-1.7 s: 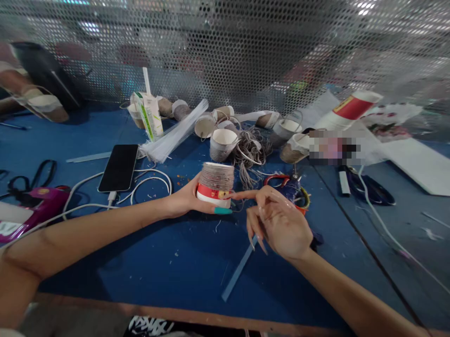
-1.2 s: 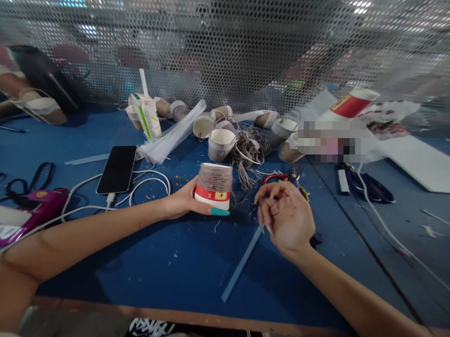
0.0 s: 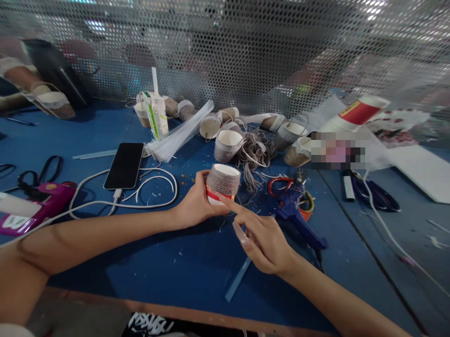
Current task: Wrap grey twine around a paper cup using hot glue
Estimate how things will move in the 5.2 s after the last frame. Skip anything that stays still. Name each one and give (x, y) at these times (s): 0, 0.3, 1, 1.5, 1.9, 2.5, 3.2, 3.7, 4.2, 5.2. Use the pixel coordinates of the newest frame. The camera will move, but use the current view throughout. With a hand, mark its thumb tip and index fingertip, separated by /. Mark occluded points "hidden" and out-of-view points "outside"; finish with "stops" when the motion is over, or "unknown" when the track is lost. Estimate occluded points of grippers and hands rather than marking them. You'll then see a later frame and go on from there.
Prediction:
red and white paper cup wrapped in twine: (222, 184) (217, 180) (224, 180) (223, 175) (221, 176) (219, 175) (223, 181) stops
blue hot glue gun: (294, 213) (294, 213) (294, 213) (294, 213) (294, 213) (294, 213) (294, 209) (294, 206) (338, 204) (283, 235)
left hand: (235, 210)/(214, 175) (233, 203)/(212, 175) (227, 204)/(227, 185) (224, 202)/(227, 183) (224, 201)/(228, 180) (222, 195)/(225, 178) (222, 197)/(231, 185) (225, 210)/(232, 189) (218, 203)/(228, 190) (228, 209)/(233, 188)
right hand: (238, 231)/(238, 237) (271, 225)/(260, 233) (262, 226)/(245, 224) (258, 230)/(244, 232) (264, 214)/(254, 217) (272, 218)/(260, 221) (298, 222)/(302, 211) (290, 216)/(299, 206) (313, 209)/(319, 199) (256, 225)/(264, 230)

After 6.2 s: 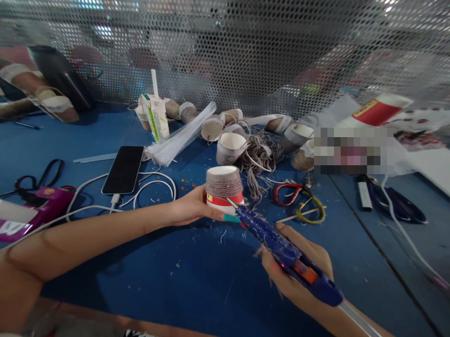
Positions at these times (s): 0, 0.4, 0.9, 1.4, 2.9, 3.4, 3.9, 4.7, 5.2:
red and white paper cup wrapped in twine: (224, 189) (224, 188) (223, 188) (222, 188) (230, 187) (227, 179) (218, 175) (230, 193) (230, 194)
blue hot glue gun: (287, 253) (291, 252) (298, 249) (298, 232) (291, 213) stops
grey twine: (259, 155) (259, 155) (259, 155) (259, 155) (260, 172) (260, 171) (259, 170) (263, 158) (263, 158)
left hand: (229, 221)/(235, 195) (228, 220)/(233, 194) (225, 221)/(235, 194) (225, 220)/(235, 195) (225, 208)/(230, 199) (213, 181)/(224, 190) (210, 172)/(223, 186) (220, 213)/(234, 202) (231, 218)/(237, 200)
right hand: (265, 243)/(275, 254) (267, 240)/(272, 247) (272, 236)/(278, 248) (274, 225)/(281, 233) (271, 208)/(267, 211) (316, 218)/(332, 200) (351, 206)/(366, 204) (304, 225)/(287, 232) (305, 230)/(290, 233)

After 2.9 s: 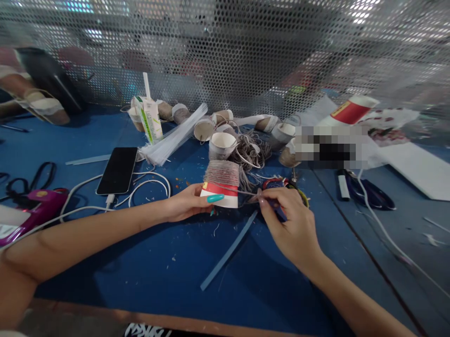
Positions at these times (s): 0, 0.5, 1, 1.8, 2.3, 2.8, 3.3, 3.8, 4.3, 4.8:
red and white paper cup wrapped in twine: (221, 183) (218, 175) (210, 172) (221, 188) (221, 188) (221, 188) (222, 191) (230, 198) (234, 204) (236, 206)
grey twine: (249, 168) (250, 168) (249, 167) (250, 154) stops
left hand: (216, 201)/(222, 194) (205, 177)/(216, 186) (202, 169)/(216, 182) (212, 206)/(225, 197) (222, 210)/(229, 194) (223, 215)/(229, 192) (227, 220)/(226, 191) (228, 226)/(220, 191) (229, 231)/(227, 189) (233, 233)/(222, 181)
right hand: (258, 200)/(256, 203) (299, 207)/(312, 190) (327, 194)/(338, 192) (284, 211)/(271, 219) (285, 216)/(273, 220) (298, 218)/(278, 230) (272, 232)/(252, 240) (290, 217)/(282, 225) (251, 212)/(256, 180) (257, 203)/(256, 176)

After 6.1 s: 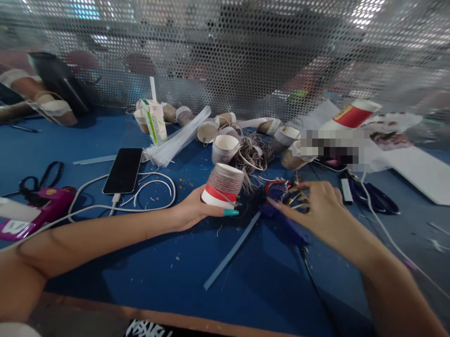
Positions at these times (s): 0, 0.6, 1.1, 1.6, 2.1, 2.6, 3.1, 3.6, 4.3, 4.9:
red and white paper cup wrapped in twine: (223, 187) (223, 186) (221, 185) (223, 188) (228, 196) (219, 192) (221, 187) (219, 187) (222, 187) (222, 188)
blue hot glue gun: (280, 220) (280, 220) (280, 220) (280, 220) (280, 220) (278, 205) (282, 194) (305, 212) (281, 241) (280, 244)
left hand: (233, 214)/(232, 192) (233, 214)/(229, 190) (231, 212)/(229, 189) (232, 216)/(231, 192) (234, 227)/(237, 202) (228, 226)/(233, 195) (227, 218)/(231, 199) stops
right hand: (269, 199)/(291, 193) (248, 233)/(238, 219) (260, 219)/(241, 216) (268, 213)/(269, 200) (250, 226)/(254, 210) (269, 216)/(291, 211) (275, 203)/(286, 196) (280, 214)/(279, 210) (256, 234)/(257, 238) (254, 234)/(256, 236)

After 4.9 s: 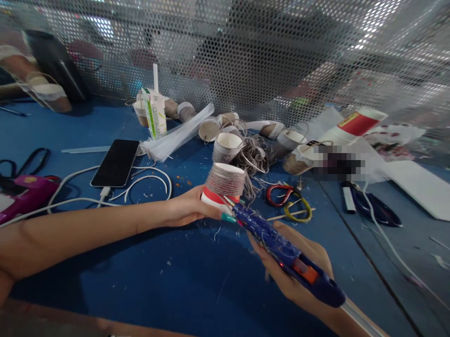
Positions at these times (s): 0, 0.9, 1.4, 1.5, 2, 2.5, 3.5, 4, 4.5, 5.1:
red and white paper cup wrapped in twine: (224, 187) (219, 184) (218, 183) (218, 183) (219, 182) (220, 183) (220, 180) (209, 171) (213, 174) (223, 183)
blue hot glue gun: (285, 252) (293, 249) (295, 245) (294, 244) (273, 200) (278, 215) stops
grey twine: (255, 155) (255, 155) (255, 155) (255, 155) (255, 155) (255, 155) (254, 169) (254, 167) (256, 164) (260, 159)
left hand: (228, 220)/(234, 198) (218, 214)/(232, 196) (212, 211)/(232, 191) (212, 211)/(234, 189) (221, 208)/(228, 192) (220, 208)/(234, 192) (220, 199)/(231, 193) (201, 174)/(225, 178) (207, 182)/(228, 184) (219, 207)/(233, 199)
right hand: (256, 239)/(258, 242) (261, 235)/(269, 245) (262, 235)/(269, 245) (262, 235)/(267, 241) (274, 208)/(280, 202) (259, 228)/(264, 196) (270, 188)/(265, 194) (308, 179)/(302, 176) unknown

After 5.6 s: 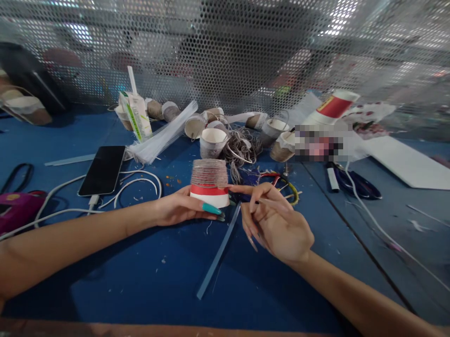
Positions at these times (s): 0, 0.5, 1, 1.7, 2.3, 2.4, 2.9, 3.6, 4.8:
left hand: (205, 206)/(220, 192) (216, 215)/(226, 197) (218, 218)/(224, 195) (218, 218)/(225, 196) (213, 216)/(223, 197) (214, 215)/(223, 198) (206, 211)/(221, 193) stops
right hand: (269, 195)/(258, 202) (263, 221)/(254, 226) (262, 220)/(248, 230) (250, 232)/(233, 240) (269, 231)/(249, 240) (258, 233)/(242, 246) (282, 213)/(257, 227) (259, 228)/(239, 241) (283, 209)/(257, 227)

